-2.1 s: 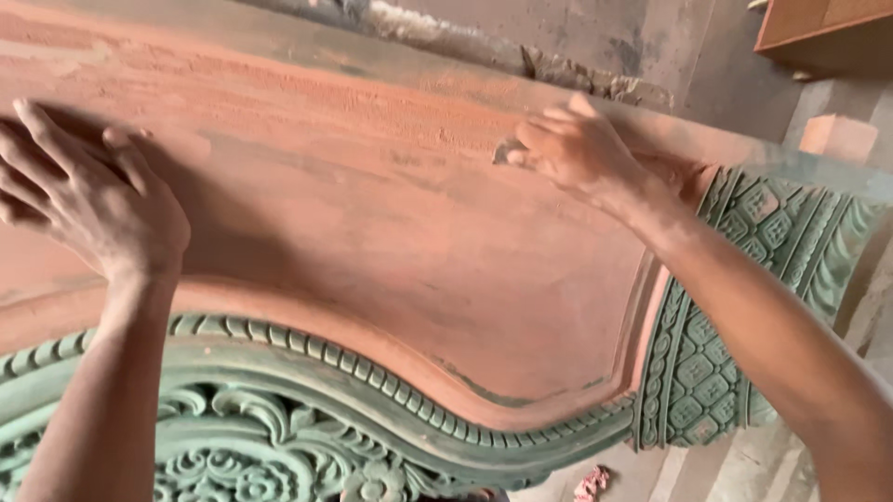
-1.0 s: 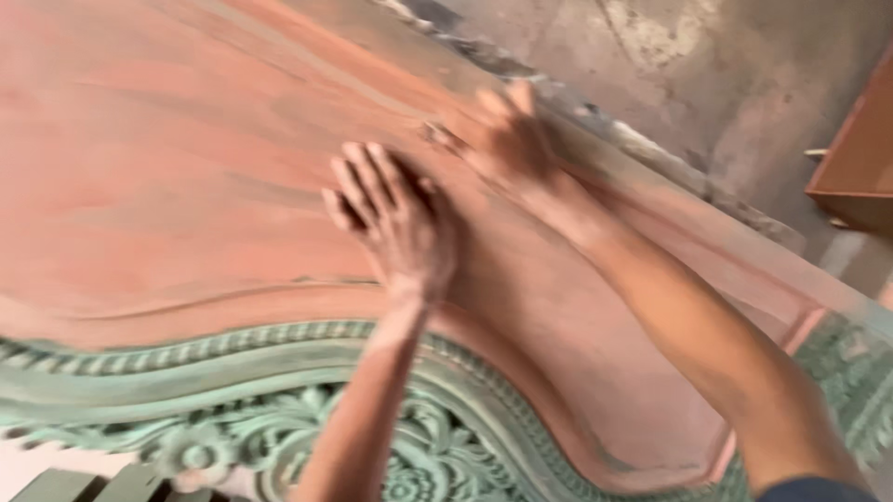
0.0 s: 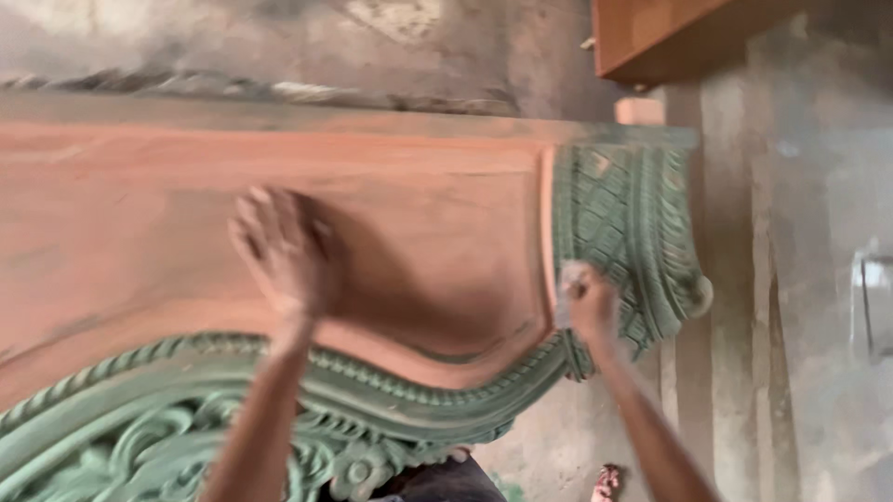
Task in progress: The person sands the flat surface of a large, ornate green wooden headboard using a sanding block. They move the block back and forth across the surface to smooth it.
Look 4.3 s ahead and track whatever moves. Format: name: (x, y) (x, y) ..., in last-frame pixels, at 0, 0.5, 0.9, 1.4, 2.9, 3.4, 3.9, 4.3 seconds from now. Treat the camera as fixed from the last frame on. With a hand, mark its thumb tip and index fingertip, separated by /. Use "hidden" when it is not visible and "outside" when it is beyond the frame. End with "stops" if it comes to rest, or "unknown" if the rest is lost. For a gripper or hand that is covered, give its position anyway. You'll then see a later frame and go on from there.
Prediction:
small gray sanding block: (569, 290) (541, 299) (523, 220) (526, 259) (542, 322) (531, 313) (530, 333) (539, 327)
left hand: (318, 221)/(279, 186) (458, 262)/(436, 229) (457, 261)/(436, 229) (459, 258)/(439, 225) (565, 356)/(558, 315) (563, 351)/(559, 313) (541, 378)/(544, 334) (544, 381)/(542, 335)
right hand: (575, 281)/(575, 267) (543, 304)/(545, 296) (523, 224)/(531, 231) (526, 265)/(533, 269) (579, 331)/(596, 331) (583, 331)/(600, 330) (585, 327)/(600, 328) (587, 323)/(603, 322)

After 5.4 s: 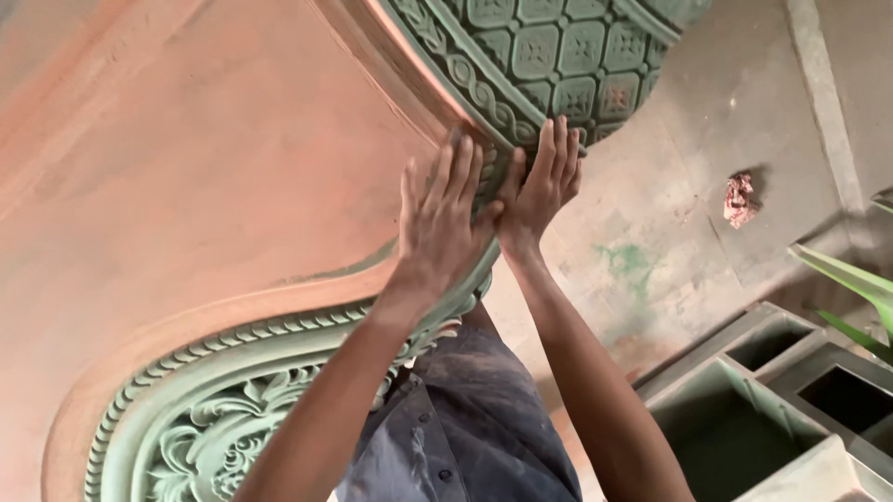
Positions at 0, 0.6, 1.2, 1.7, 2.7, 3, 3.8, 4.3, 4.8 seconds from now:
small gray sanding block: (452, 156) (454, 157) (426, 206) (403, 249) (330, 248) (401, 216) hidden hidden hidden
left hand: (496, 216)/(472, 156) (490, 219)/(477, 161) (469, 272)/(463, 205) (452, 300)/(448, 238) (383, 321)/(395, 250) (429, 287)/(456, 227) (396, 296)/(419, 234) (391, 297)/(418, 233) (293, 315)/(335, 264)
right hand: (521, 152)/(551, 125) (526, 150)/(557, 122) (530, 167)/(557, 136) (537, 164)/(564, 133) (500, 201)/(530, 168) (492, 209)/(521, 179) (500, 195)/(527, 165) (500, 194)/(528, 163) (496, 201)/(523, 171)

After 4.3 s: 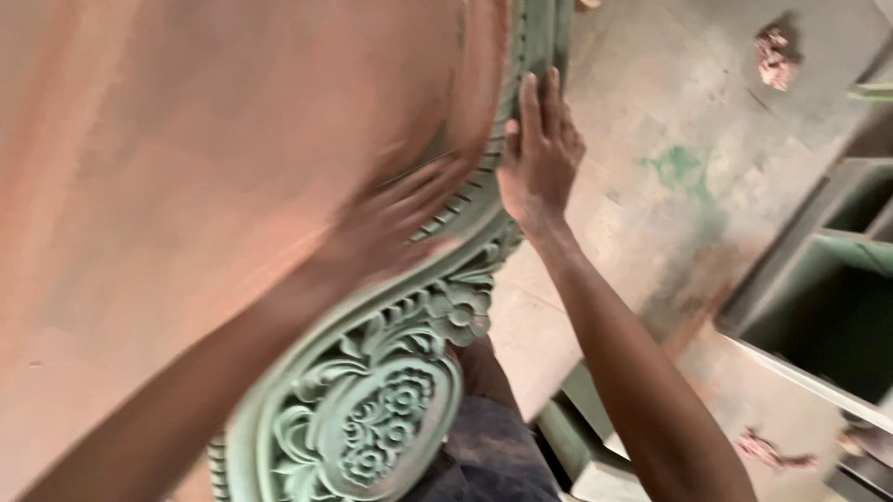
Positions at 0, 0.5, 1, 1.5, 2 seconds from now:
left hand: (444, 249)/(449, 178) (357, 298)/(381, 232) (391, 277)/(409, 210) (252, 351)/(268, 285) (305, 309)/(312, 249)

